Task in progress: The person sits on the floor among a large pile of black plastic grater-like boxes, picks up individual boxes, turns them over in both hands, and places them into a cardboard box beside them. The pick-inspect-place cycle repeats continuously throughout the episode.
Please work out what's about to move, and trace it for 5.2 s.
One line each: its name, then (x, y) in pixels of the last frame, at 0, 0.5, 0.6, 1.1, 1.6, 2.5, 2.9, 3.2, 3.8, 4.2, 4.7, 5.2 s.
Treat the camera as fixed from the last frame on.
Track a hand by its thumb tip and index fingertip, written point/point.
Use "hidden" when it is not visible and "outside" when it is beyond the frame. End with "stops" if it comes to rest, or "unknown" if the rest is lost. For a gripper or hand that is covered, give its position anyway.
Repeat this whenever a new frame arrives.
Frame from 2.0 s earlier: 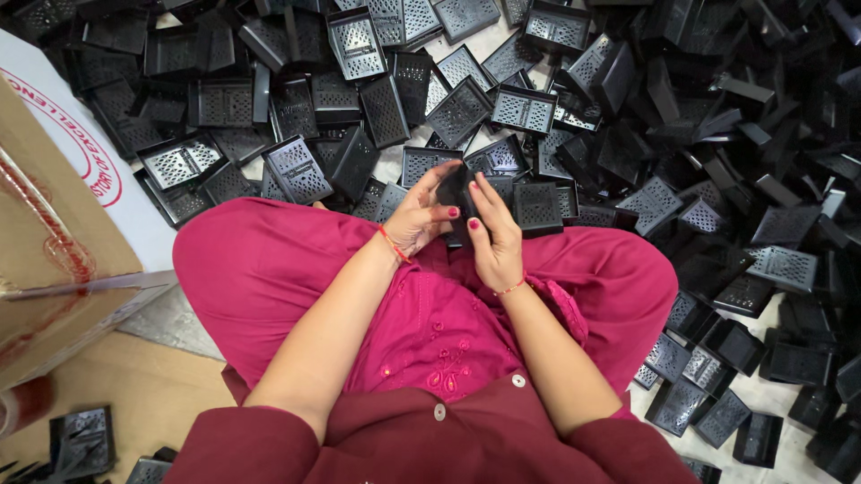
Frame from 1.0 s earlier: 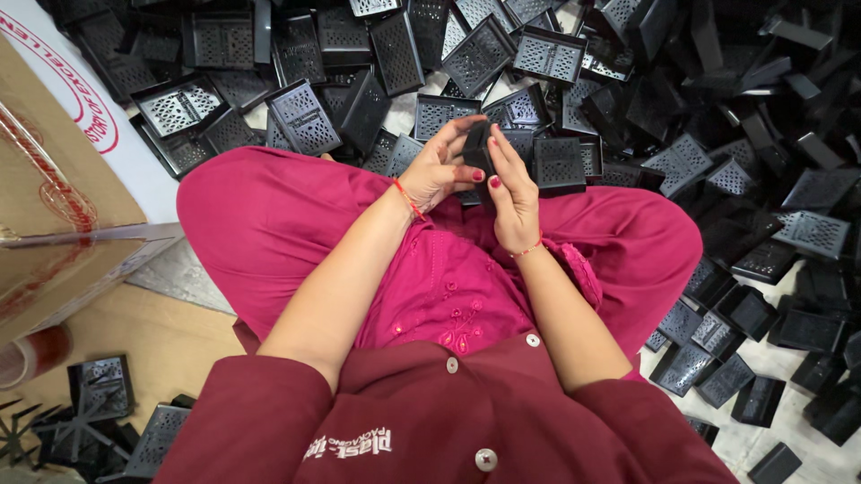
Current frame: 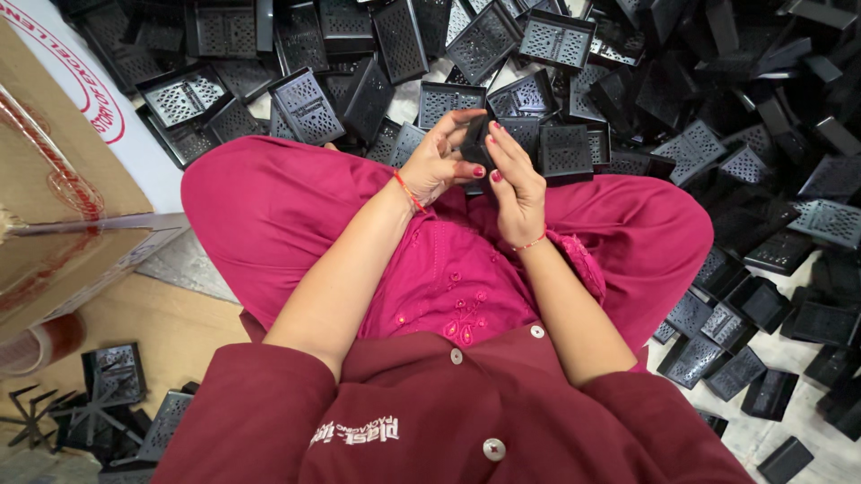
black plastic grater box: (478, 142) (481, 143) (480, 142) (482, 139) (469, 120) (157, 136) outside outside hidden hidden hidden hidden
black plastic grater box half: (451, 102) (451, 102) (451, 102) (451, 102) (451, 102) (451, 102) (451, 102) (452, 95) (459, 89) (459, 108) (465, 108) (471, 97)
black plastic grater box half: outside outside outside outside outside outside outside outside outside outside outside (543, 11)
left hand: (478, 171)/(481, 114) (478, 170)/(479, 117) (479, 168)/(478, 116) (464, 128)/(468, 95) (436, 101)/(456, 82) outside outside outside (490, 77)/(434, 23) (454, 71)/(490, 89) (455, 87)/(496, 78) (464, 75)/(489, 69)
right hand: (496, 171)/(488, 139) (499, 171)/(490, 147) (496, 171)/(486, 148) (489, 177)/(511, 119) (498, 148)/(507, 117) (464, 137)/(474, 114) (460, 133)/(469, 119) (462, 110)/(471, 105) (481, 113)/(479, 121) (532, 17)/(533, 16) outside (536, 51)/outside

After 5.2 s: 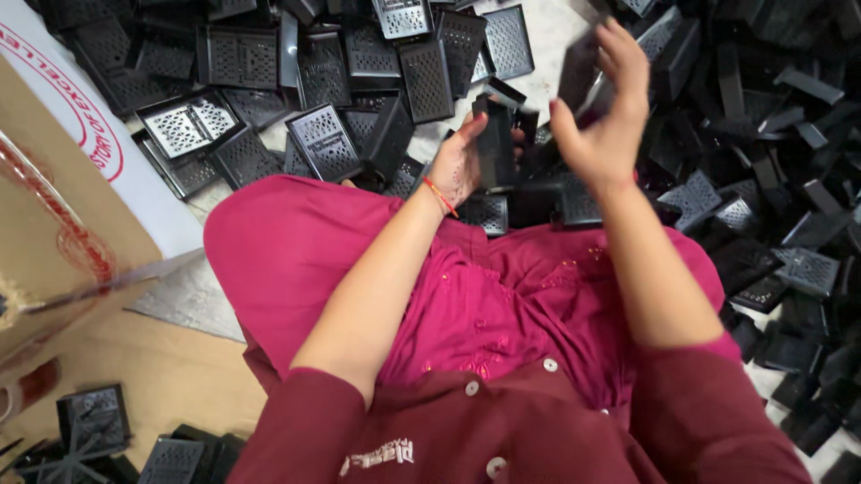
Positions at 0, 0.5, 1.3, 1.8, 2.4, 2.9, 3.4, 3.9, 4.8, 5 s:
black plastic grater box half: (494, 141) (507, 173) (498, 156) (471, 164) outside outside stops
black plastic grater box half: (581, 74) (524, 172) (509, 151) (472, 165) outside outside stops
black plastic grater box half: (618, 149) (618, 149) (618, 149) (618, 149) (618, 149) (508, 171) (452, 119) (468, 144) (510, 192) (514, 198)
black plastic grater box half: (507, 42) (507, 42) (507, 42) (507, 42) (507, 42) (507, 42) (507, 42) (505, 40) (509, 172) (519, 174)
left hand: (481, 112)/(503, 105) (507, 171)/(517, 112) (475, 135)/(479, 100) (449, 111)/(431, 117) outside (481, 126)/(468, 83) (465, 94)/(455, 78) (473, 107)/(466, 93) (494, 177)/(507, 135) (494, 175)/(505, 134)
right hand: (561, 102)/(604, 41) (521, 192)/(526, 156) (488, 184)/(525, 136) (463, 175)/(472, 166) (527, 146)/(550, 130) (498, 175)/(501, 151) (529, 57)/(563, 13) (497, 48)/outside (496, 198)/(518, 151) (505, 189)/(530, 145)

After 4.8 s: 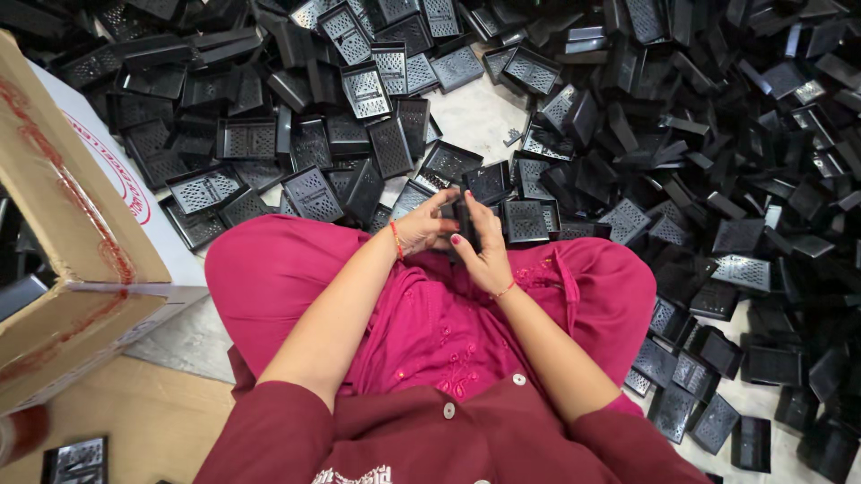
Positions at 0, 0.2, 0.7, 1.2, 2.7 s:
left hand: (457, 224)/(465, 192) (457, 222)/(464, 191) (453, 222)/(460, 184) (453, 228)/(458, 188) outside
right hand: (458, 237)/(469, 195) (464, 228)/(478, 190) (471, 227)/(470, 198) (466, 228)/(463, 198) (441, 217)/(449, 190)

